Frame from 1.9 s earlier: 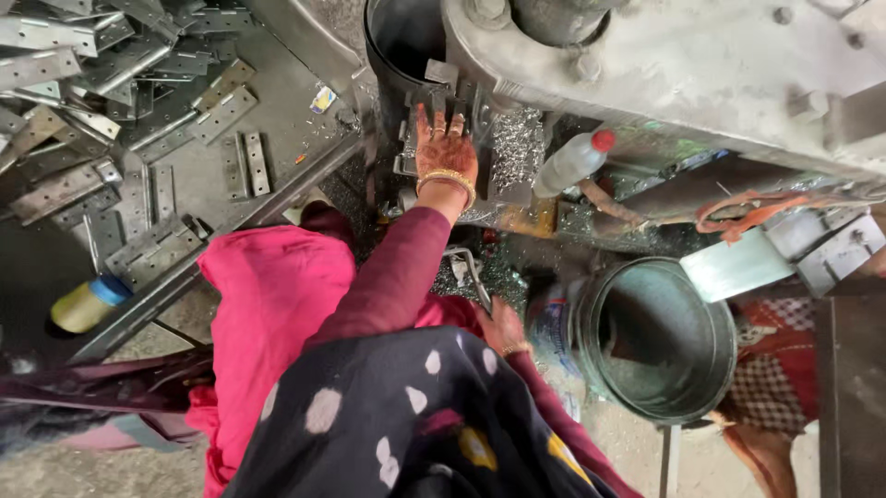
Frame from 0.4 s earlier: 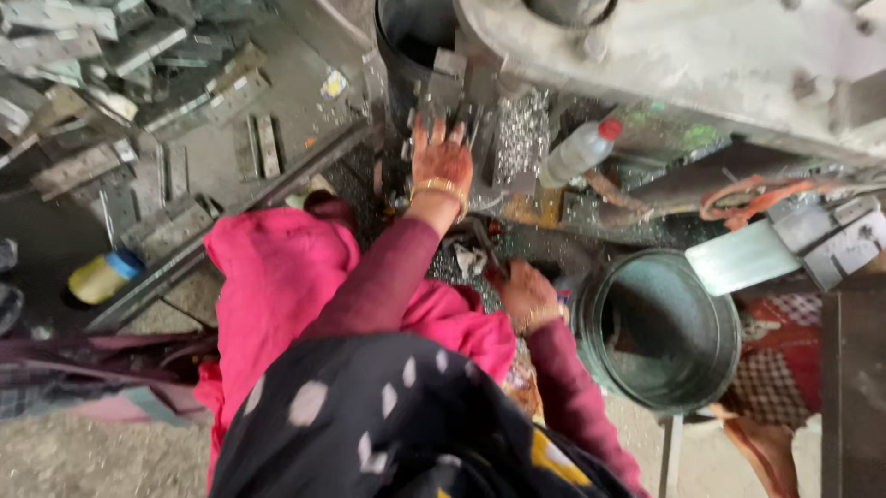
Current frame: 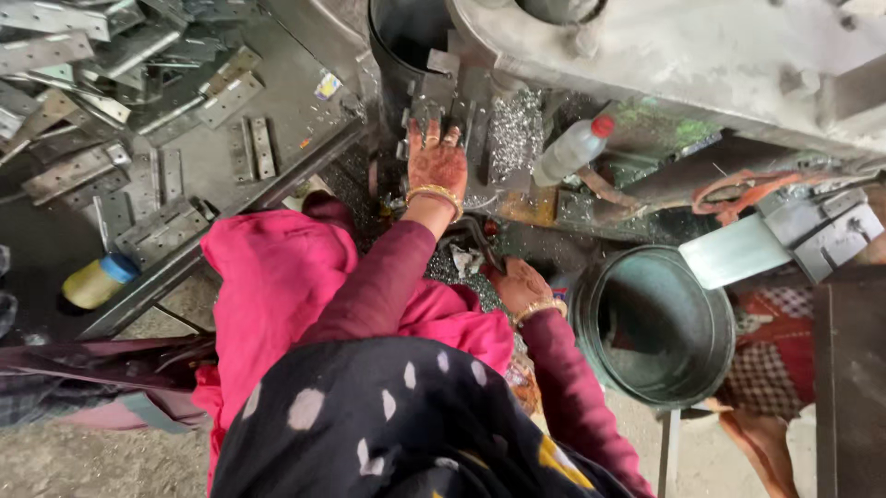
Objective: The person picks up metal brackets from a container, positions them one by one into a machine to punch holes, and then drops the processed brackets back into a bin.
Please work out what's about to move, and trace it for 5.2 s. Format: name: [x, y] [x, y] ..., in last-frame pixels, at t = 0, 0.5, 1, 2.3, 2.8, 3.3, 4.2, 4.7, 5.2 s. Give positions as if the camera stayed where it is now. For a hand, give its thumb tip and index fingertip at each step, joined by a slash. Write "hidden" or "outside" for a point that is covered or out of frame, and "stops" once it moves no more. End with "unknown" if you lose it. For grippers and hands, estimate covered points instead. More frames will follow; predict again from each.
bent metal machine lever: [489, 252] [482, 260] [488, 256] [482, 257] [515, 231] [515, 231] [484, 262] [487, 254] [488, 253]
steel hinge bracket: [440, 116] [445, 98] [451, 93] hidden hidden hidden hidden hidden hidden
steel hinge bracket: [251, 149] [251, 149] [251, 149] [239, 145] [293, 142] [401, 225] [466, 141] [459, 129] [461, 125]
left hand: [454, 160]/[452, 151] [460, 138]/[464, 123] [469, 120]/[476, 95] [255, 141]/[240, 141] [278, 165]/[276, 167] [411, 237]/[419, 196] [462, 168]/[459, 153] [459, 165]/[460, 150] [463, 167]/[462, 159]
right hand: [480, 274]/[494, 280] [481, 282]/[499, 286] [486, 279]/[497, 283] [484, 285]/[498, 273] [438, 226]/[446, 213] [442, 245]/[438, 219] [486, 282]/[503, 276] [492, 283]/[507, 279] [487, 284]/[497, 282]

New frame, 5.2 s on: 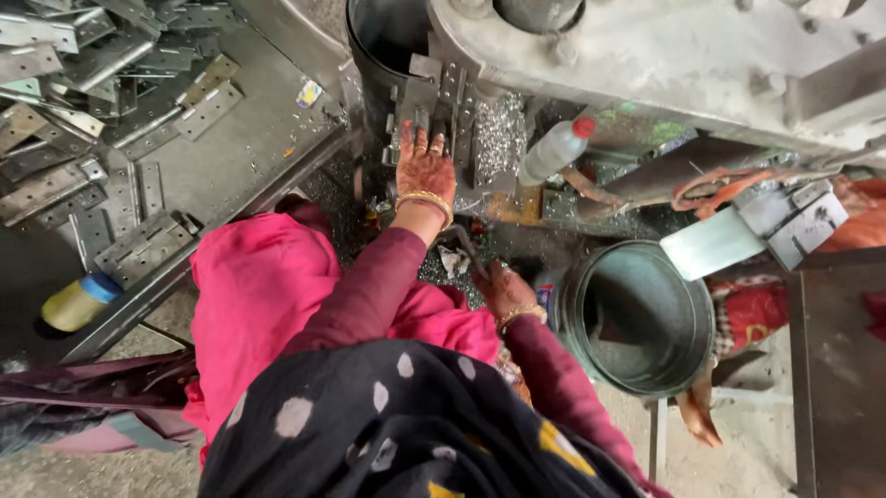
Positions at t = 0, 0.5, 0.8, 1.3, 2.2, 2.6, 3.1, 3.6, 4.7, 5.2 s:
bent metal machine lever: [471, 255] [467, 265] [471, 247] [468, 246] [468, 264] [466, 258] [465, 264] [473, 273] [479, 269] [491, 250]
steel hinge bracket: [435, 130] [434, 116] [432, 102] [429, 155] [436, 138] [429, 134] [427, 134] [436, 135] [444, 104] hidden
silver hinge bracket: [209, 111] [209, 111] [209, 111] [209, 111] [209, 111] [209, 111] [209, 111] [209, 111] [209, 111] [232, 111]
left hand: [441, 171]/[439, 162] [445, 152]/[440, 138] [438, 149]/[439, 138] [437, 202]/[434, 169] [445, 177]/[442, 167] [436, 175]/[434, 162] [431, 168]/[432, 142] [445, 162]/[443, 151] [464, 144]/[468, 119] [239, 102]/[229, 99]
right hand: [471, 285]/[481, 283] [469, 287]/[484, 281] [474, 288]/[492, 286] [475, 278]/[493, 250] [473, 285]/[492, 279] [473, 281]/[488, 274] [472, 284]/[486, 273] [475, 293]/[490, 288] [478, 286]/[490, 281] [500, 277]/[516, 269]

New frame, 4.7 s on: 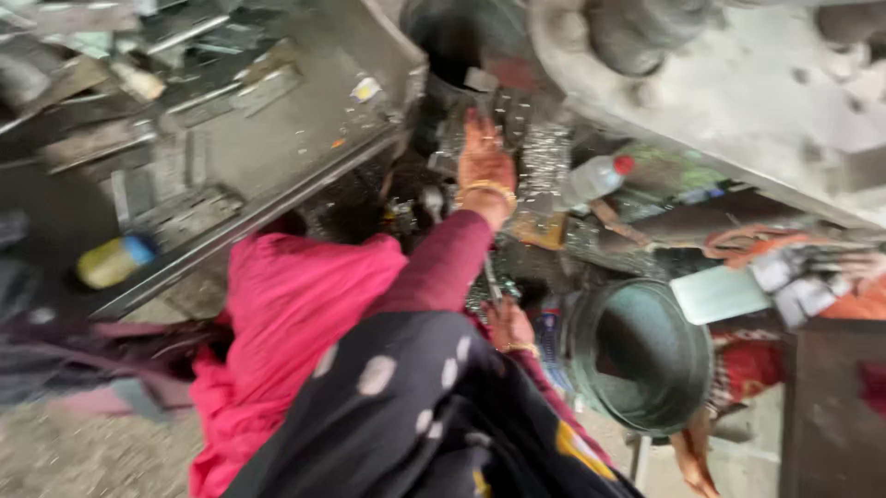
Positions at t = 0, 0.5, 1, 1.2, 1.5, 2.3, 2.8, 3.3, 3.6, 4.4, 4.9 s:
bent metal machine lever: [491, 282] [507, 266] [500, 278] [500, 278] [500, 278] [500, 278] [483, 281] [487, 283] [481, 284] [474, 288] [522, 258]
silver hinge bracket: [266, 91] [270, 87] [242, 131] [313, 158] [400, 207] [483, 162] [485, 162] [480, 163] [482, 149] [483, 130] [486, 206]
brownish hinge bracket: [269, 64] [269, 64] [259, 102] [253, 131] stops
left hand: [498, 159]/[505, 135] [284, 86]/[273, 80] [262, 129]/[262, 133] [316, 177]/[306, 154] [393, 208]/[377, 190] [459, 177]/[455, 149] [471, 198]/[466, 196] [472, 196]/[467, 194] [477, 180]/[470, 182] [480, 159]/[478, 146] [465, 216]/[471, 201]
right hand: [488, 299]/[499, 296] [512, 294]/[527, 287] [379, 218]/[385, 193] [362, 213]/[378, 174] [408, 236]/[420, 203] [500, 243]/[514, 217] [482, 303]/[498, 296] [482, 306]/[497, 295] [482, 306]/[494, 302] [476, 314]/[490, 303] [587, 443]/[565, 372]

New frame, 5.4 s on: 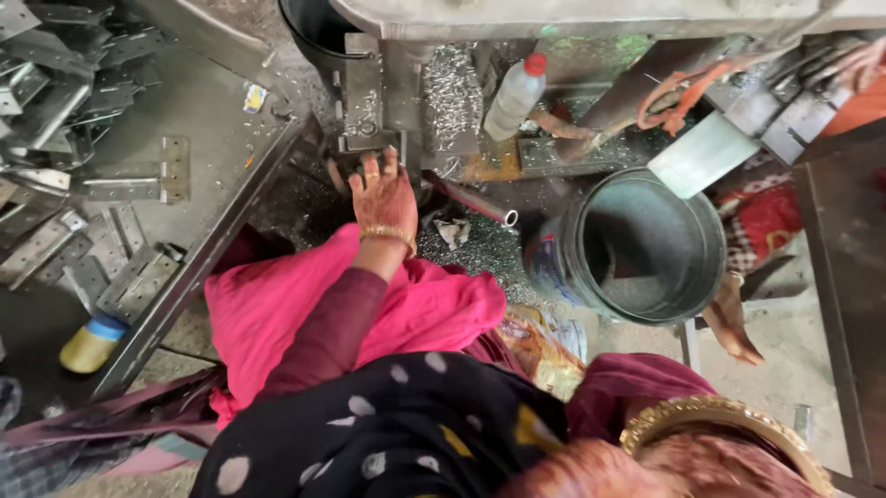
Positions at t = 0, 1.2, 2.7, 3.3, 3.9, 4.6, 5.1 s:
bent metal machine lever: [468, 199] [453, 244] [431, 209] [463, 202] [446, 208] [454, 227] [448, 239]
silver hinge bracket: [393, 155] [386, 111] hidden hidden hidden hidden hidden
brownish hinge bracket: [174, 169] [174, 169] [172, 170] [337, 199] [380, 145] [377, 118] [364, 115]
left hand: [405, 181]/[402, 176] [399, 138]/[396, 128] [208, 171]/[209, 174] [353, 208]/[348, 185] [405, 176]/[396, 173] [404, 148]/[396, 143] [393, 145]/[394, 124]
right hand: outside [475, 265]/[485, 257] [448, 222]/[461, 197] [363, 235]/[360, 200] [464, 230]/[479, 216] [461, 259]/[471, 253] [457, 260]/[470, 249]

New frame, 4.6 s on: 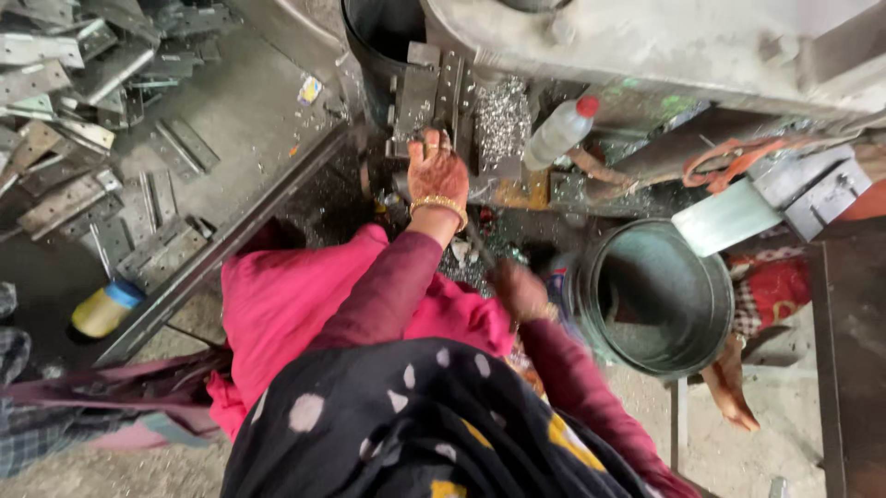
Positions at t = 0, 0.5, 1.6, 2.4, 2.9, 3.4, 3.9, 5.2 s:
brownish hinge bracket: [439, 138] [429, 134] [440, 167] [430, 134] [431, 135] [439, 126] [432, 91] hidden
dark grey hinge bracket: [184, 147] [184, 147] [184, 147] [184, 147] [184, 147] [184, 147] [184, 147] [310, 123]
left hand: [451, 168]/[442, 160] [443, 163]/[445, 143] [451, 212]/[448, 188] [445, 169]/[440, 153] [445, 168]/[448, 145] [455, 159]/[454, 151] [453, 150]/[450, 140] [327, 134]/[326, 109]
right hand: [483, 282]/[492, 278] [479, 283]/[492, 274] [491, 275]/[509, 250] [490, 266]/[508, 262] [480, 277]/[496, 257] [485, 282]/[499, 277] [491, 281]/[505, 275] [496, 262]/[516, 234]

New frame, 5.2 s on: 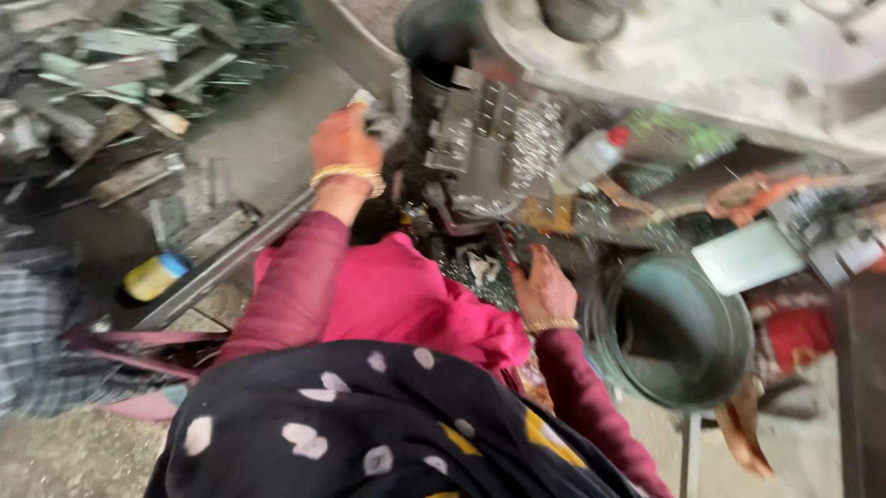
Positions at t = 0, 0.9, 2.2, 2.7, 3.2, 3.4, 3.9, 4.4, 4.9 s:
bent metal machine lever: [504, 249] [503, 253] [491, 273] [498, 262] [493, 258] [505, 256] [498, 254] [491, 269] [499, 257]
dark grey hinge bracket: [357, 118] [477, 151] [473, 122] [483, 113] [466, 118] [492, 188] [471, 168] [465, 150] [470, 120]
left hand: [366, 132]/[367, 109] [471, 194]/[468, 180] [478, 156]/[477, 139] [481, 157]/[479, 145] [476, 158]/[476, 143] [478, 204]/[483, 189] [467, 209]/[462, 200] [473, 181]/[473, 163] [477, 160]/[475, 149]
right hand: [517, 266]/[538, 241] [503, 286]/[519, 283] [498, 291]/[509, 289] [499, 290]/[510, 282] [500, 281]/[519, 278] [518, 255]/[520, 257] [514, 256]/[514, 247] [501, 278]/[509, 293] [502, 283]/[506, 296]

